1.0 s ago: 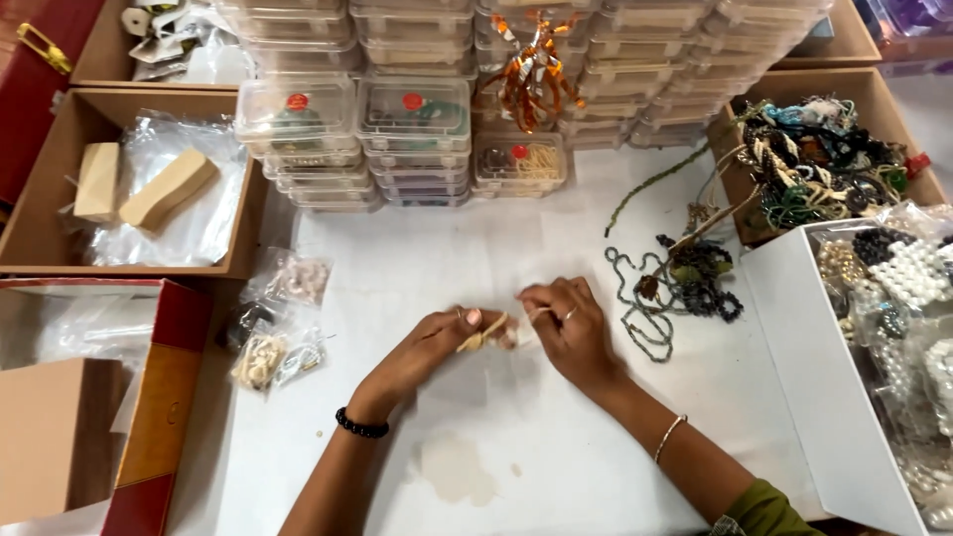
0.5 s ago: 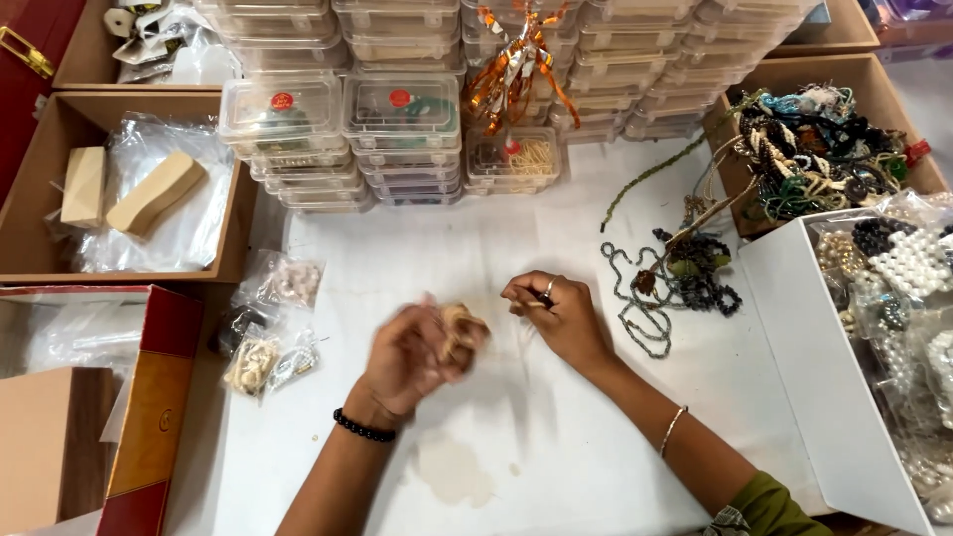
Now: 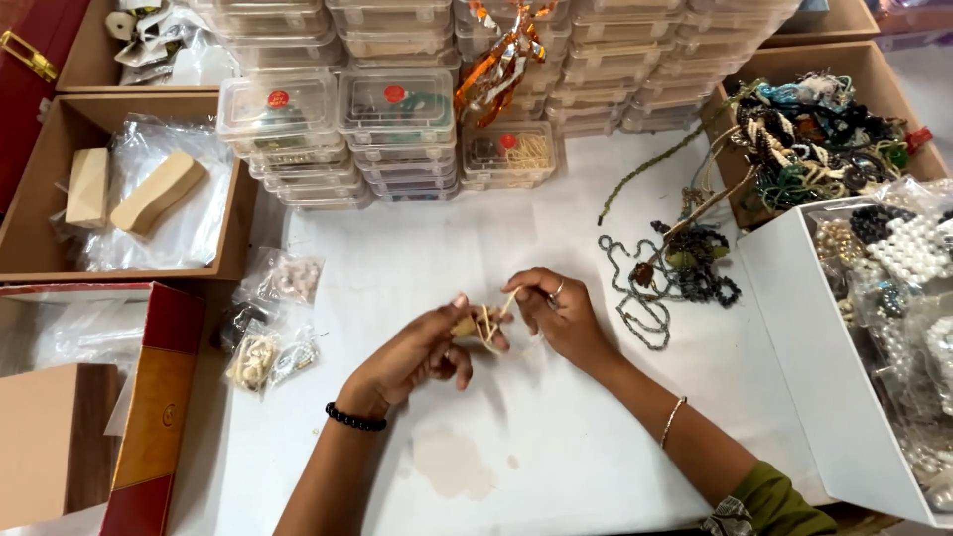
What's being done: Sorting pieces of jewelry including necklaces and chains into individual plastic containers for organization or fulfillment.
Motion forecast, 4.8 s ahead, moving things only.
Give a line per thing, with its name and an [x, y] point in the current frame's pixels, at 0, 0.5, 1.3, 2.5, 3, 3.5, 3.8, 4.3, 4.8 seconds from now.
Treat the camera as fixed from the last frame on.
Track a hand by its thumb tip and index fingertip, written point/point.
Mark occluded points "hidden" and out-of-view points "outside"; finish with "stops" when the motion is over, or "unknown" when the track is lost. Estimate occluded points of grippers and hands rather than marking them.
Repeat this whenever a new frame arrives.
cream beaded necklace: [482, 323] [467, 292] [489, 317] [479, 301] [475, 305] [485, 300] [486, 291] [492, 287] [511, 266]
left hand: [457, 293]/[499, 316] [472, 307]/[481, 270] [488, 337]/[504, 326] [530, 480]/[526, 456] unknown
right hand: [517, 296]/[507, 296] [500, 315]/[497, 299] [510, 316]/[493, 289] [497, 311]/[488, 295] [493, 314]/[484, 298] [500, 306]/[494, 280] [505, 295]/[508, 285] [508, 294]/[506, 282] [529, 274]/[529, 265]

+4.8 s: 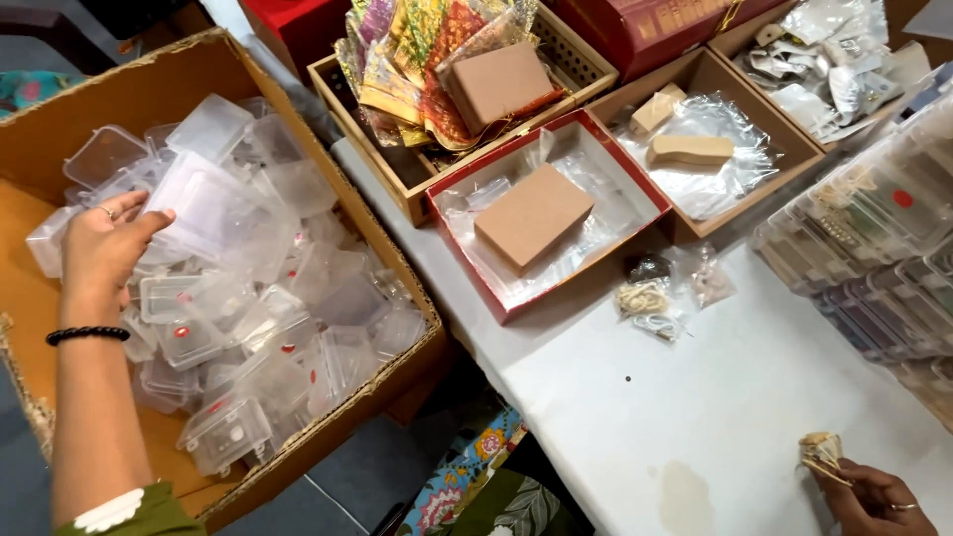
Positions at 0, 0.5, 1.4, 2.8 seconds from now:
cream beaded necklace: [820, 454] [822, 436] [863, 497] [860, 458]
clear plastic container: [217, 214] [193, 73] [383, 160] [869, 451]
left hand: [171, 213]/[144, 192] [97, 154]/[100, 146] [407, 198]/[400, 126] [809, 459]/[849, 398]
right hand: [830, 478]/[841, 475] [830, 453]/[842, 460] [879, 492]/[893, 468] [876, 457]/[877, 443]

